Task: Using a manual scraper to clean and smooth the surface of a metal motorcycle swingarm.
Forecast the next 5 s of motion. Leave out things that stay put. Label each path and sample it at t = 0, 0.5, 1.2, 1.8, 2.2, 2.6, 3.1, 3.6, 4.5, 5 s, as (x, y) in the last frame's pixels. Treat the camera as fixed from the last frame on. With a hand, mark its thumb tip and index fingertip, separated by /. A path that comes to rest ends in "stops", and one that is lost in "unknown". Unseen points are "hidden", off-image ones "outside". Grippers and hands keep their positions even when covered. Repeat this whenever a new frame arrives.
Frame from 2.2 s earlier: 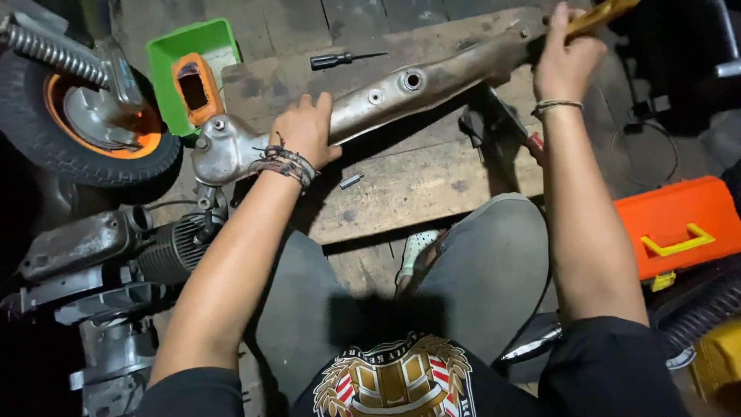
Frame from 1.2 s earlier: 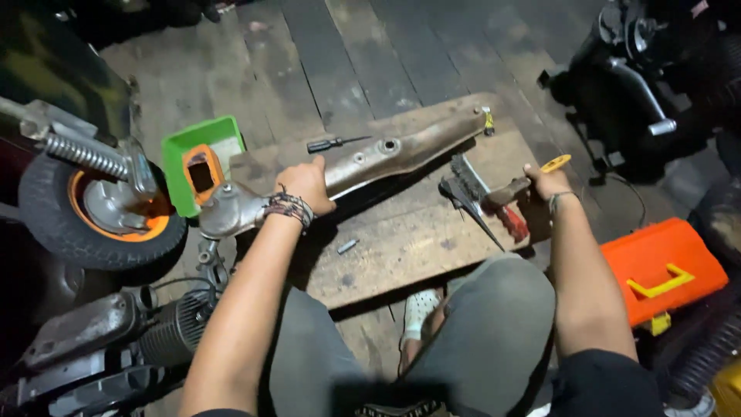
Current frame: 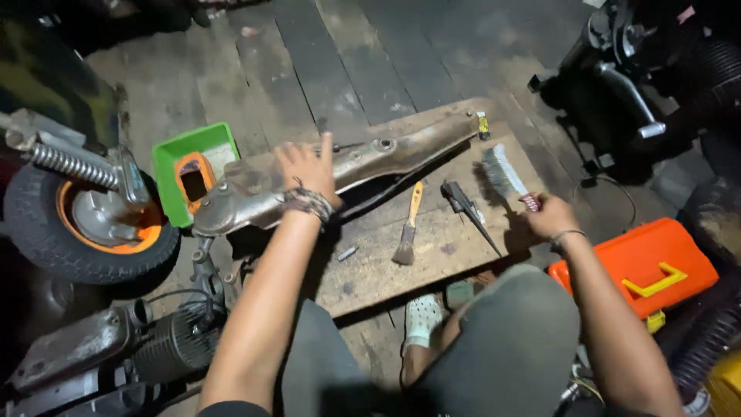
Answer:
wire brush with red handle: (513, 182) (466, 108) (490, 93) (488, 96) (469, 95) (442, 100) (486, 95) (444, 105) (442, 109) (459, 112)
left hand: (340, 203)/(326, 136) (359, 193)/(341, 164) (356, 190)/(340, 162) (355, 190)/(339, 161) (356, 188)/(340, 161) (354, 186)/(338, 161) (356, 193)/(339, 168) (354, 185)/(337, 159) stops
right hand: (519, 212)/(528, 206) (455, 161)/(459, 161) (484, 147)/(491, 153) (465, 163)/(470, 164) (458, 165)/(461, 166) (429, 178)/(436, 179) (481, 155)/(489, 159) (430, 177)/(438, 173) (433, 177)/(438, 177) (464, 168)/(469, 166)

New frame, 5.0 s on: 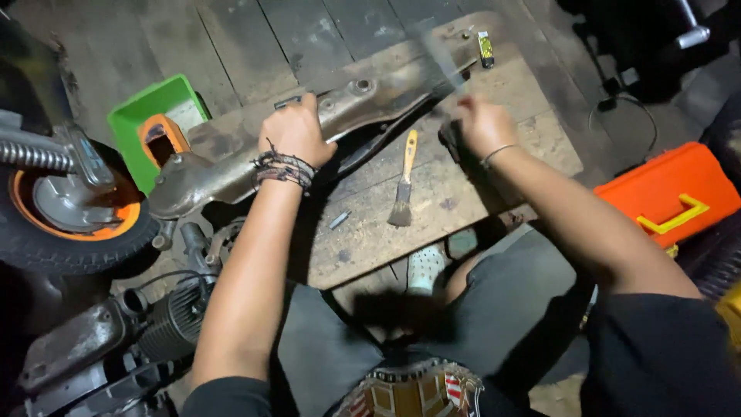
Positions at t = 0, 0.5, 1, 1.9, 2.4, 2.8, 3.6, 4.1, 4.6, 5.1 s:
metal swingarm: (328, 116) (329, 118) (330, 125) (330, 128) (329, 131) (330, 128) (330, 122) (328, 116) stops
wire brush with red handle: (446, 67) (423, 79) (449, 57) (421, 70) (402, 75) (405, 86) (470, 46) (408, 81) (467, 49) (407, 77)
left hand: (335, 142)/(309, 117) (334, 146)/(310, 121) (337, 153)/(314, 123) (339, 155)/(312, 121) (338, 157)/(310, 120) (336, 158)/(312, 127) (335, 151)/(312, 121) (336, 145)/(312, 118) stops
right hand: (461, 109)/(467, 106) (434, 123)/(438, 121) (466, 95)/(466, 94) (436, 105)/(438, 102) (445, 94)/(443, 91) (428, 120)/(435, 122) (479, 90)/(489, 87) (426, 126)/(432, 123) (476, 94)/(479, 90) (426, 118)/(430, 117)

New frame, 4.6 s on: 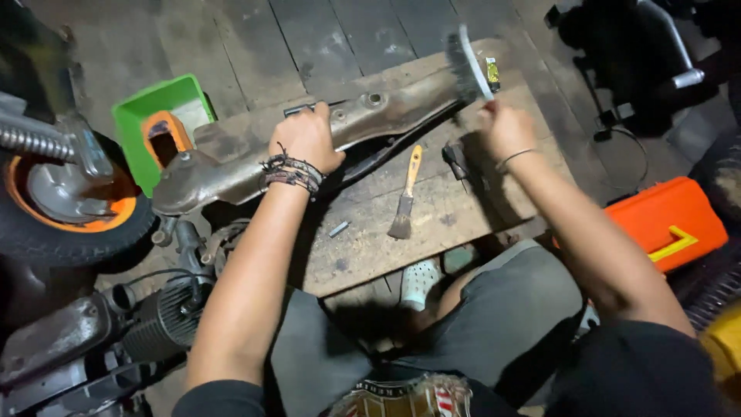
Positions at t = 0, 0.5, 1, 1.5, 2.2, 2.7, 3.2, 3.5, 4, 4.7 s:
wire brush with red handle: (476, 72) (417, 94) (475, 68) (438, 78) (459, 63) (408, 97) (467, 77) (459, 76) (485, 60) (476, 62)
right hand: (481, 115)/(484, 112) (433, 134)/(436, 133) (484, 109)/(490, 107) (452, 111)/(455, 110) (466, 100)/(479, 95) (417, 147)/(424, 145) (470, 122)/(471, 119) (463, 121)/(467, 118) (481, 102)/(485, 104) (478, 98)/(487, 102)

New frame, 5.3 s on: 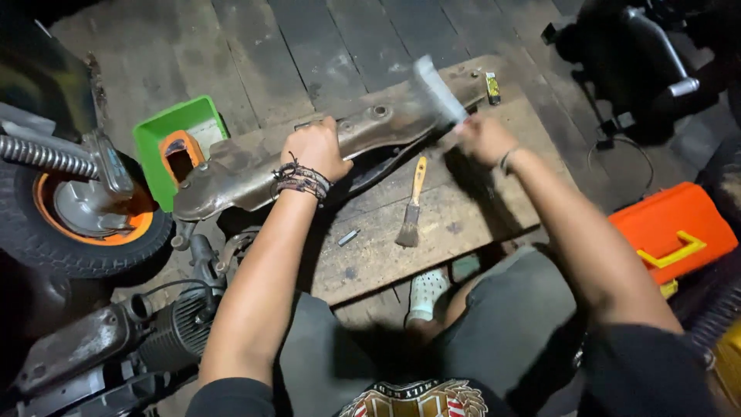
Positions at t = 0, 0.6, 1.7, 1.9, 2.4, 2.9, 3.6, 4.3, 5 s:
metal swingarm: (346, 137) (345, 140) (348, 142) (349, 141) (348, 149) (354, 162) (353, 161) (352, 160) (344, 142)
wire brush with red handle: (442, 96) (413, 111) (419, 106) (483, 76) (417, 109) (485, 74) (453, 85) (478, 77) (467, 78)
left hand: (352, 163)/(328, 139) (349, 166)/(328, 141) (349, 168)/(329, 141) (350, 170)/(329, 141) (352, 178)/(331, 149) (350, 189)/(338, 154) (350, 190)/(338, 158) (351, 188)/(338, 157) (344, 173)/(327, 142)
right hand: (458, 129)/(461, 128) (428, 151)/(433, 152) (438, 141)/(443, 141) (491, 112)/(502, 113) (432, 141)/(440, 144) (483, 106)/(499, 108) (464, 119)/(472, 119) (495, 113)/(501, 112) (469, 115)/(473, 115)

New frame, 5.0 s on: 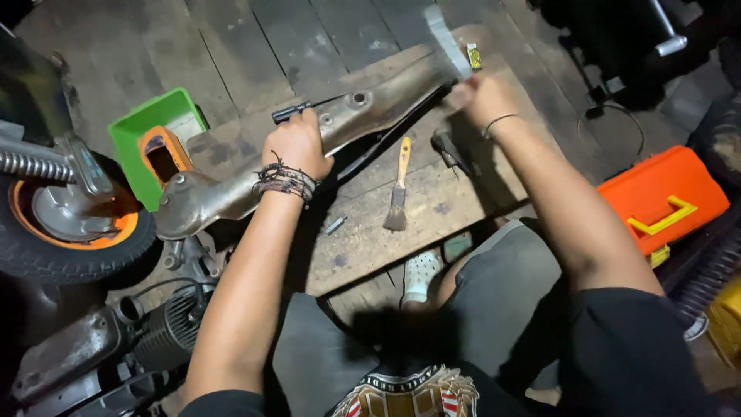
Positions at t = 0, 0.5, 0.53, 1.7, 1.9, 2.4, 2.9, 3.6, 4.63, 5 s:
metal swingarm: (326, 129) (327, 123) (325, 120) (322, 116) (325, 117) (326, 117) (324, 118) (329, 127) (338, 145) (339, 146)
wire brush with red handle: (452, 52) (436, 63) (410, 79) (396, 87) (461, 50) (398, 88) (453, 51) (472, 50) stops
left hand: (330, 161)/(309, 129) (330, 153)/(308, 127) (330, 154)/(308, 127) (329, 146)/(306, 122) (329, 147)/(308, 122) (328, 146)/(308, 121) (330, 147)/(309, 122) (332, 158)/(311, 127) (337, 173)/(322, 143) (338, 177)/(322, 144)
right hand: (456, 91)/(460, 91) (442, 110)/(444, 110) (434, 117)/(438, 118) (412, 135)/(421, 131) (465, 92)/(472, 94) (415, 135)/(424, 133) (458, 95)/(463, 94) (476, 86)/(491, 90) (473, 96)/(481, 95) (476, 82)/(490, 82)

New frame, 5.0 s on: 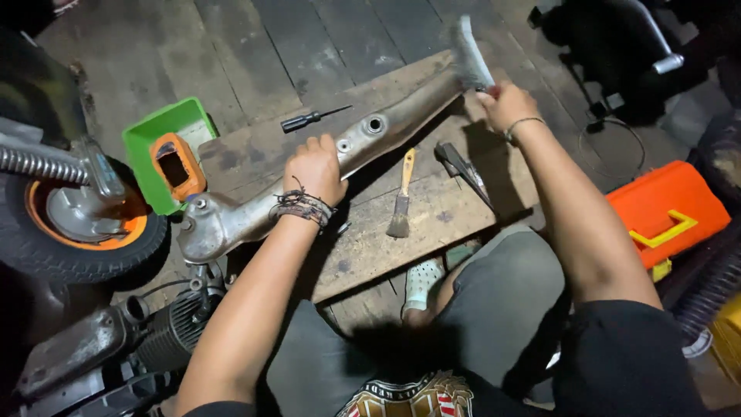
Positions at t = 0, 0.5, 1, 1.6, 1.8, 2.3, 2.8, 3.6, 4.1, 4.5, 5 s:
metal swingarm: (343, 154) (338, 150) (339, 150) (335, 140) (334, 138) (331, 135) (329, 132) (326, 127) (333, 137) (337, 145) (338, 154)
wire brush with red handle: (476, 60) (425, 88) (450, 79) (411, 99) (468, 64) (410, 102) (447, 72) (406, 101) (455, 71) (470, 65) (405, 105)
left hand: (341, 184)/(326, 152) (343, 179)/(323, 148) (344, 178)/(322, 147) (340, 174)/(319, 141) (339, 170)/(319, 138) (336, 165)/(314, 137) (335, 160)/(312, 134) (333, 153)/(311, 132) (339, 166)/(315, 137) (341, 172)/(321, 142) (337, 181)/(322, 146)
right hand: (477, 95)/(490, 95) (438, 130)/(443, 129) (455, 110)/(461, 113) (431, 142)/(436, 136) (464, 113)/(472, 114) (434, 145)/(434, 137) (455, 117)/(461, 114) (425, 148)/(429, 142) (461, 113)/(466, 110) (471, 110)/(483, 109) (427, 147)/(432, 144)

